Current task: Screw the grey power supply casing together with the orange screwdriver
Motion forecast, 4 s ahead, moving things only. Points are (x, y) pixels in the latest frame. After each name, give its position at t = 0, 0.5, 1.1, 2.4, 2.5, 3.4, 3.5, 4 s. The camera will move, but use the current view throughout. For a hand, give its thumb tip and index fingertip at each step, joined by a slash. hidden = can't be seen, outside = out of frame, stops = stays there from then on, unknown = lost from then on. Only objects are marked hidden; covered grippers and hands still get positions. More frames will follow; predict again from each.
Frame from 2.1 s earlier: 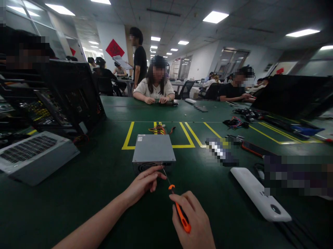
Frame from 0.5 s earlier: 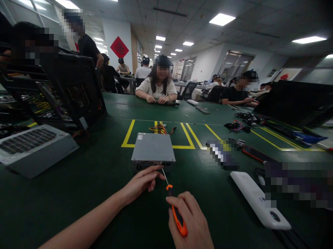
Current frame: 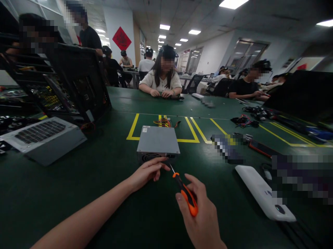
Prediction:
orange and black screwdriver: (183, 187) (177, 191) (178, 189) (180, 191) (181, 193) (212, 207) (214, 206) (205, 212)
left hand: (161, 165)/(167, 159) (161, 165)/(167, 159) (161, 165)/(167, 159) (161, 164)/(167, 159) (160, 164)/(167, 159) (166, 178)/(167, 177) (166, 178)/(167, 177) (179, 164)/(180, 162)
right hand: (179, 194)/(181, 181) (176, 198)/(174, 188) (174, 197)/(175, 183) (179, 199)/(177, 187) (181, 201)/(179, 188) (210, 219)/(205, 207) (216, 221)/(208, 209) (212, 223)/(204, 213)

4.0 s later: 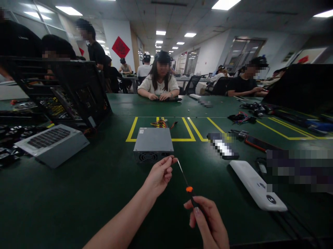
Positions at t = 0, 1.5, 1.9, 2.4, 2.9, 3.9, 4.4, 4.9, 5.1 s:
orange and black screwdriver: (193, 199) (186, 195) (184, 197) (184, 194) (180, 188) (178, 185) (180, 185) (180, 179) (181, 179)
small metal screw: (177, 159) (173, 163) (170, 162) (174, 161) (170, 155) (170, 154) hidden hidden hidden
left hand: (171, 159)/(173, 158) (168, 160)/(173, 161) (170, 161)/(170, 164) (171, 162)/(172, 165) (167, 166)/(168, 155) (167, 166)/(168, 156) (166, 167)/(168, 159) (169, 172)/(174, 166) (165, 169)/(171, 162)
right hand: (197, 207)/(192, 200) (190, 199)/(187, 195) (188, 198)/(185, 195) (186, 192)/(183, 194) (181, 186)/(178, 187) (180, 182)/(178, 184) (182, 186)/(181, 182) (181, 184)/(177, 181) (180, 185)/(180, 183)

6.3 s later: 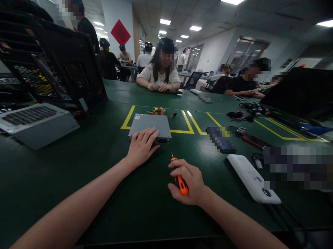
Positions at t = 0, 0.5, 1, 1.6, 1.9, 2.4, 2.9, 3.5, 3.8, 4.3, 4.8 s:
left hand: (157, 145)/(159, 133) (157, 145)/(159, 133) (156, 146)/(159, 133) (155, 152)/(161, 143) (157, 153)/(163, 142) (157, 153)/(164, 144) (158, 154)/(162, 146) (156, 155)/(167, 145) stops

